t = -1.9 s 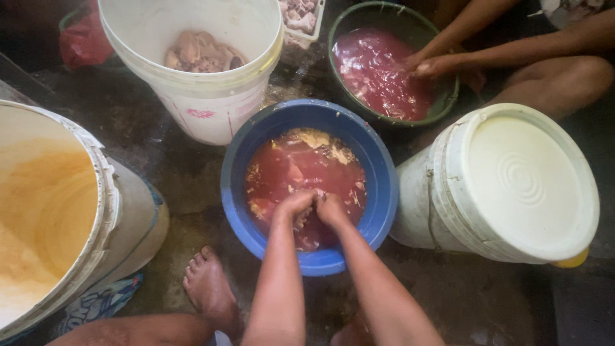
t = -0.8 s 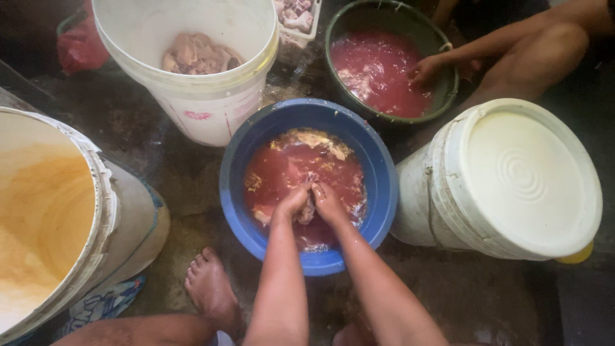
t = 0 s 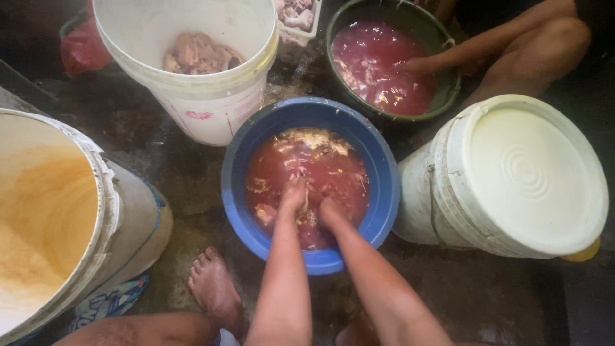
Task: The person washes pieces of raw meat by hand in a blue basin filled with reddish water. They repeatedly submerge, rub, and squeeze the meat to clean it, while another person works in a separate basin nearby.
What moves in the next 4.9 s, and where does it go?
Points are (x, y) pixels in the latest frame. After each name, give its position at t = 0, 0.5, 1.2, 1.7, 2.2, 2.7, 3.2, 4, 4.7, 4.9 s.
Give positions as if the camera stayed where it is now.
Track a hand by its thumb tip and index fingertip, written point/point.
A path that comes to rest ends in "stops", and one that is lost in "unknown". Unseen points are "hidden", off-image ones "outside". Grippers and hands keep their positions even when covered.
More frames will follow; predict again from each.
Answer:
raw meat piece: (306, 200) (316, 186) (315, 188) (315, 195) (316, 190) (318, 186) (316, 192) (311, 198) (320, 197) (314, 199)
left hand: (304, 177)/(309, 179) (315, 184)/(319, 180) (313, 189)/(316, 179) (317, 187)/(323, 190) (317, 187)/(323, 187) (316, 186)/(321, 179) (317, 191)/(316, 190) (311, 183)/(318, 193) (312, 185)/(321, 200) (308, 187)/(311, 196)
right hand: (319, 205)/(322, 199) (323, 183)/(320, 185) (322, 190)/(322, 194) (320, 182)/(320, 183) (325, 183)/(324, 190) (323, 184)/(321, 185) (323, 193)/(321, 199) (324, 187)/(323, 183) (328, 183)/(322, 188) (318, 189)/(314, 195)

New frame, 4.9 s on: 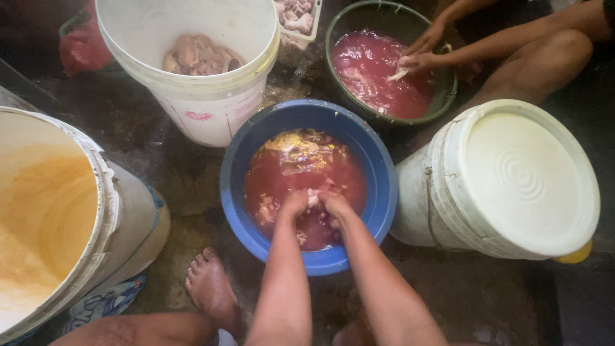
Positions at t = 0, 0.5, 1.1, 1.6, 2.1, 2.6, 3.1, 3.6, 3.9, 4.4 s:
raw meat piece: (313, 198) (308, 191) (208, 46) hidden hidden hidden hidden hidden hidden hidden
left hand: (307, 186)/(310, 195) (301, 177)/(296, 185) (292, 177)/(279, 167) (320, 186)/(321, 184) (323, 191)/(321, 189) (321, 178)/(312, 171) (313, 186)/(309, 183) (297, 177)/(298, 179) (273, 168)/(282, 174) (293, 167)/(272, 159)
right hand: (318, 188)/(313, 194) (314, 189)/(315, 190) (271, 83)/(292, 35) (341, 172)/(337, 179) (327, 185)/(322, 189) (332, 181)/(334, 177) (328, 186)/(337, 177) (325, 185)/(334, 178) (333, 186)/(338, 179) (334, 184)/(336, 176)

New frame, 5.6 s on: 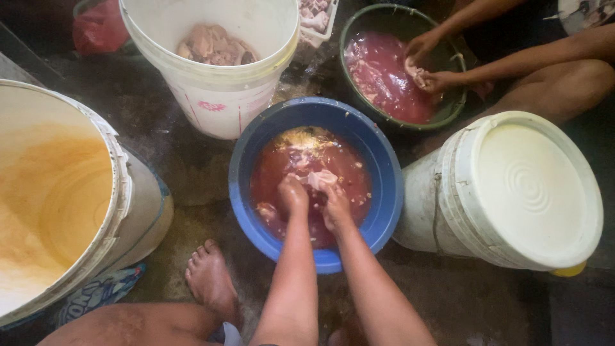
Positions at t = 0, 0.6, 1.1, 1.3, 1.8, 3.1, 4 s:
raw meat piece: (322, 180) (320, 193) (229, 16) (173, 23) hidden hidden hidden
raw meat piece: hidden hidden hidden hidden (316, 230) (319, 203) (249, 26)
left hand: (291, 174)/(295, 180) (300, 176)/(306, 179) (286, 168)/(282, 180) (288, 159)/(275, 163) (329, 181)/(325, 183) (315, 182)/(310, 190) (334, 203)/(328, 190)
right hand: (322, 185)/(323, 176) (318, 194)/(316, 188) (304, 85)/(313, 45) (300, 174)/(299, 165) (312, 233)/(313, 232) (320, 200)/(319, 202) (307, 116)/(334, 74)

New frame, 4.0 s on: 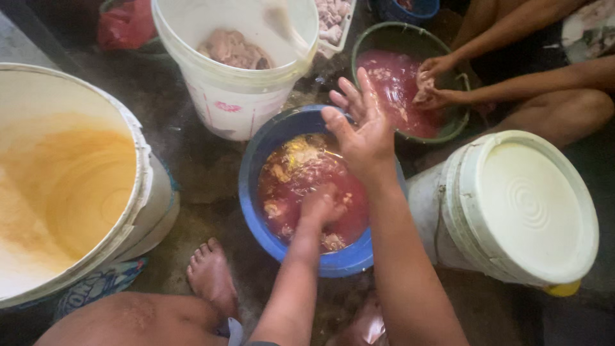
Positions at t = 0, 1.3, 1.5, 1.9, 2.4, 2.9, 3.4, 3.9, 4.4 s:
raw meat piece: hidden (345, 190) (336, 192) (335, 198) (335, 204) (330, 197) (326, 202) (319, 208) (326, 200)
left hand: (338, 205)/(333, 192) (334, 188)/(334, 192) (337, 189)/(336, 188) (336, 191)/(341, 187) (333, 197)/(334, 195) (324, 189)/(324, 192) (330, 191)/(332, 198) (326, 202)/(320, 201) (329, 195)/(334, 189)
right hand: (331, 117)/(358, 80) (344, 193)/(348, 186) (338, 197)/(342, 188) (340, 191)/(337, 188) (337, 193)/(334, 190) (332, 192)/(328, 194) (333, 194)/(329, 197) (328, 200)/(326, 203) (333, 200)/(332, 202)

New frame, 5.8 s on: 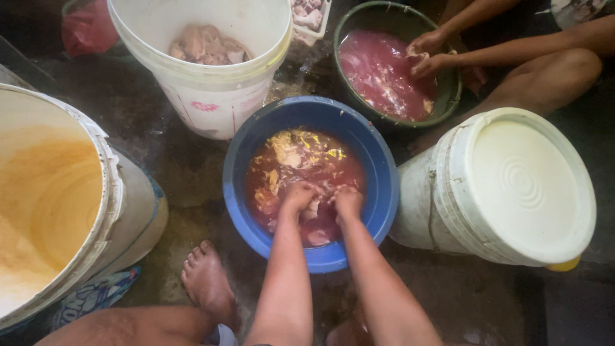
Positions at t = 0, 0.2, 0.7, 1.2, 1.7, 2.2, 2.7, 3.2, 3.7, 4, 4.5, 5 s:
raw meat piece: (314, 203) (311, 196) (319, 188) (322, 189) (320, 147) hidden hidden hidden hidden hidden hidden hidden
raw meat piece: hidden hidden hidden hidden hidden hidden (322, 242) (328, 209) (320, 190) (324, 194) (321, 194) (326, 197)
left hand: (320, 188)/(321, 190) (315, 186)/(315, 188) (289, 173)/(287, 174) (315, 176)/(319, 178) (299, 176)/(297, 192) (281, 167)/(280, 167) (331, 186)/(330, 193) (322, 201)/(320, 198) (311, 175)/(317, 182) (320, 180)/(323, 182) (311, 173)/(311, 180) (313, 174)/(313, 180)
right hand: (341, 185)/(336, 188) (336, 182)/(331, 188) (324, 186)/(321, 179) (323, 188)/(319, 184) (319, 147)/(317, 135) (307, 208)/(309, 201) (318, 223)/(317, 228) (339, 186)/(334, 194) (319, 193)/(326, 179) (333, 184)/(323, 185) (326, 189)/(319, 187) (331, 188)/(323, 186)

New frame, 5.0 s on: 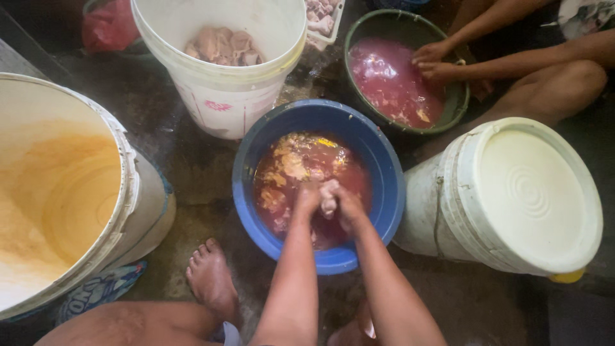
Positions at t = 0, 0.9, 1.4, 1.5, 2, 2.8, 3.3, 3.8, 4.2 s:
raw meat piece: (329, 197) (282, 45) hidden hidden hidden hidden hidden hidden hidden
raw meat piece: hidden hidden (314, 230) (327, 209) (330, 201) (326, 189) (333, 191) (345, 181) (326, 189)
left hand: (316, 174)/(315, 180) (294, 167)/(298, 185) (323, 178)/(318, 185) (331, 192)/(326, 191) (325, 185)/(325, 187) (318, 175)/(320, 183) (299, 184)/(299, 188) (282, 175)/(286, 180) (321, 178)/(332, 178)
right hand: (334, 187)/(325, 185) (327, 116)/(333, 90) (315, 229)/(311, 213) (327, 206)/(327, 197) (331, 199)/(333, 194) (332, 188)/(327, 195) (337, 189)/(331, 188) (349, 180)/(345, 176) (330, 188)/(331, 184)

